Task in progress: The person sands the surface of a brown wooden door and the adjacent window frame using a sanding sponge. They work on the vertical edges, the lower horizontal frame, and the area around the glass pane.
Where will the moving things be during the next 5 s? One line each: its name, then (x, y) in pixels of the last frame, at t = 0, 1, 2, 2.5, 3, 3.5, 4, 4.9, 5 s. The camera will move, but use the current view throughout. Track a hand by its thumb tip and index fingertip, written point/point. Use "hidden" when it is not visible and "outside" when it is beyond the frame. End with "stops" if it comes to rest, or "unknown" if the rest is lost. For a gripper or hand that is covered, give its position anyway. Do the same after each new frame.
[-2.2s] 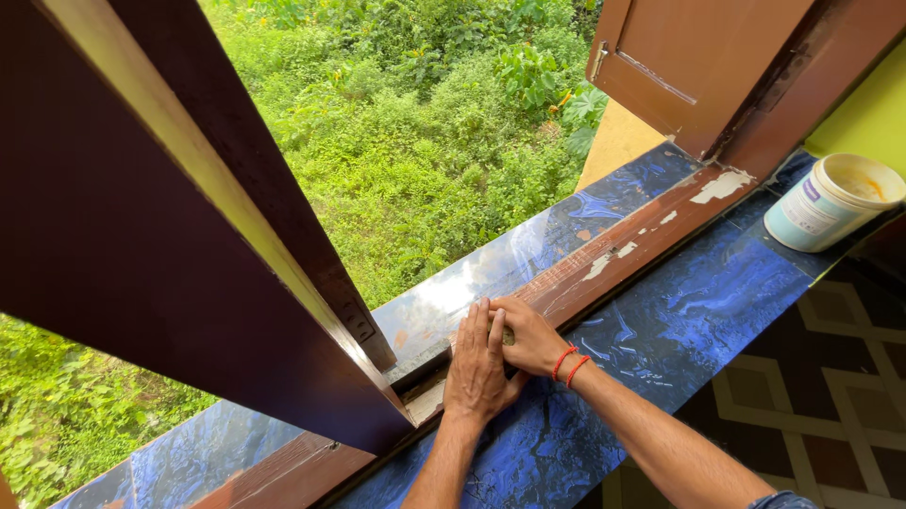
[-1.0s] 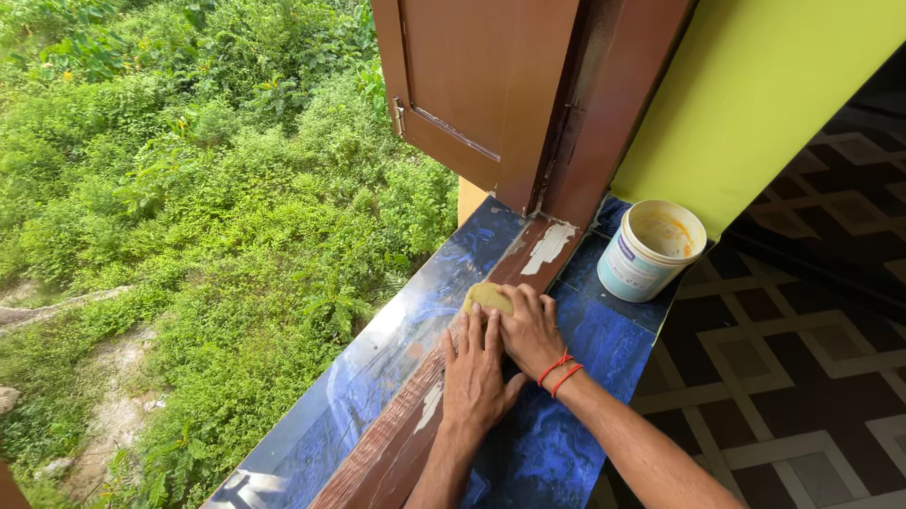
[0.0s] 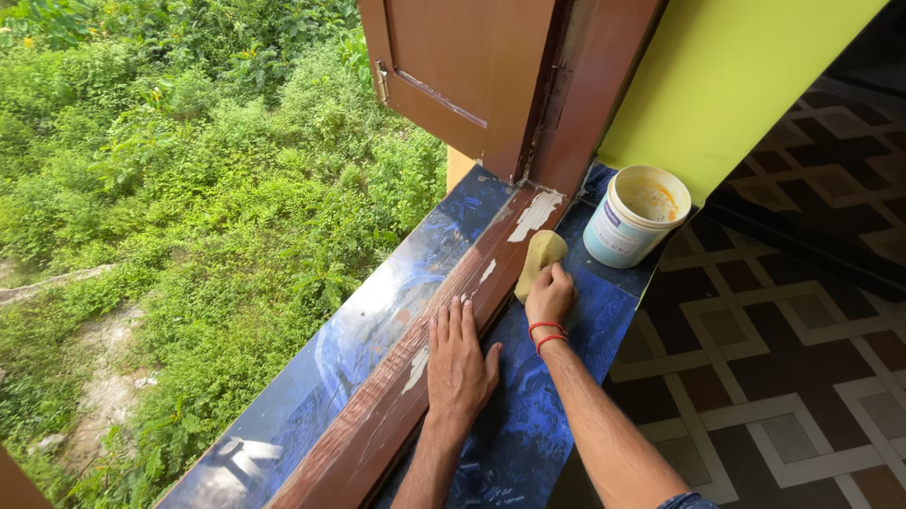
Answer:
yellow sanding sponge: (541, 260) (443, 403) (433, 434) outside outside outside outside outside outside
left hand: (497, 346)/(463, 301) outside/(361, 503) outside outside outside outside outside outside outside
right hand: (546, 265)/(545, 270) (452, 406)/(455, 415) (428, 432)/(450, 419) (377, 504)/(401, 488) outside outside outside outside outside

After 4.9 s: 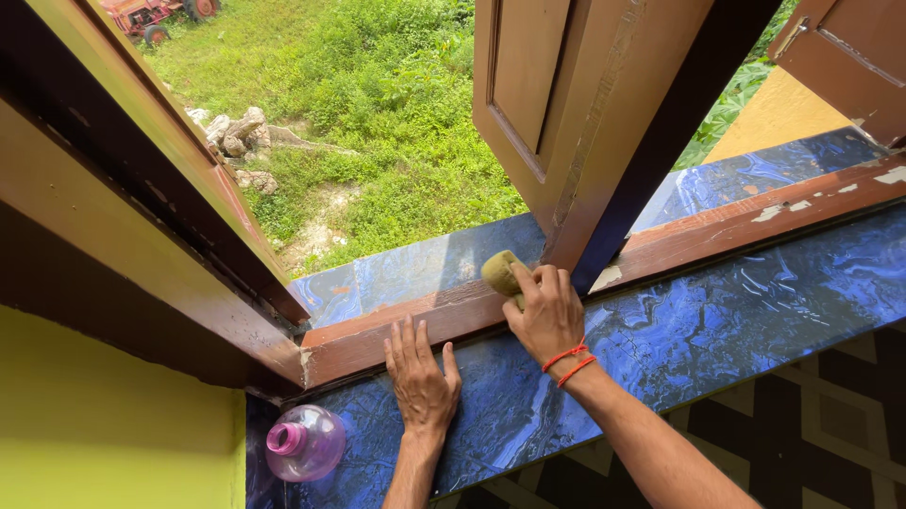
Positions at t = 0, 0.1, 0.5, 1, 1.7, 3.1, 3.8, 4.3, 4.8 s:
yellow sanding sponge: (504, 274) (514, 278) (459, 307) (407, 325) (438, 319) (334, 326) (372, 323) (476, 285) (502, 280)
left hand: (449, 347)/(420, 322) (447, 349)/(418, 326) (436, 361)/(395, 340) (427, 367)/(382, 343) (409, 373)/(381, 363) (410, 366)/(366, 362) (450, 363)/(417, 343) (468, 335)/(430, 309) (503, 321)/(480, 295)
right hand: (512, 302)/(518, 270) (516, 299)/(522, 272) (454, 326)/(461, 322) (414, 337)/(415, 326) (439, 342)/(435, 319) (348, 338)/(337, 330) (416, 324)/(377, 336) (516, 290)/(486, 288) (529, 290)/(509, 280)

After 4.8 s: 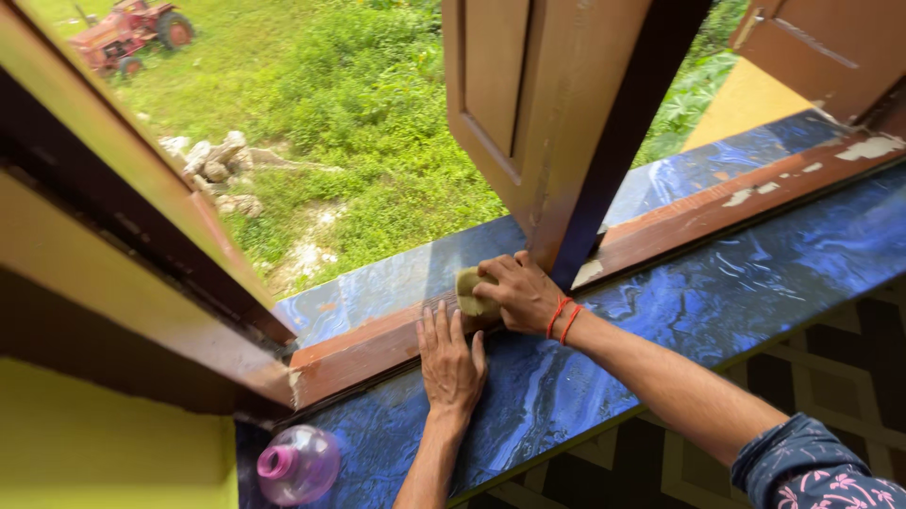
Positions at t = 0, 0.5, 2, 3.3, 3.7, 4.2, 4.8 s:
yellow sanding sponge: (476, 294) (592, 311) (623, 214) (698, 192) (692, 193) (736, 180) (731, 177)
left hand: (479, 334)/(455, 310) (586, 354)/(573, 341) (695, 266)/(694, 230) (699, 230)/(668, 208) stops
right hand: (502, 302)/(482, 294) (606, 322)/(601, 322) (604, 230)/(597, 213) (681, 214)/(677, 192) (680, 217)/(672, 195) (724, 200)/(719, 177) (717, 198)/(717, 170)

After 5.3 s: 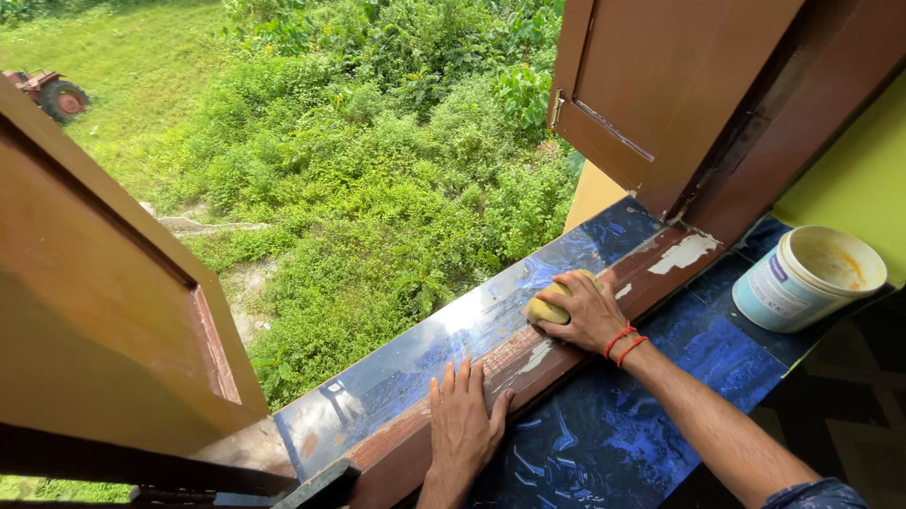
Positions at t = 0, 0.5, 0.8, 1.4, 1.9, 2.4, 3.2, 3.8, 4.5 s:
yellow sanding sponge: (558, 298) (630, 247) (647, 231) (638, 241) (589, 275) (496, 332) (479, 349) (480, 344) (466, 359)
left hand: (510, 391)/(476, 362) (524, 378)/(490, 349) (518, 382)/(488, 347) (523, 380)/(491, 350) (527, 381)/(493, 353) (504, 389)/(492, 381) (454, 387)/(445, 395) (474, 400)/(456, 364) (467, 400)/(459, 377)
right hand: (543, 328)/(543, 300) (612, 264)/(608, 244) (640, 244)/(633, 231) (630, 247)/(626, 243) (579, 287)/(576, 283) (491, 345)/(489, 335) (481, 326)/(479, 323) (475, 346)/(484, 319) (466, 387)/(458, 335)

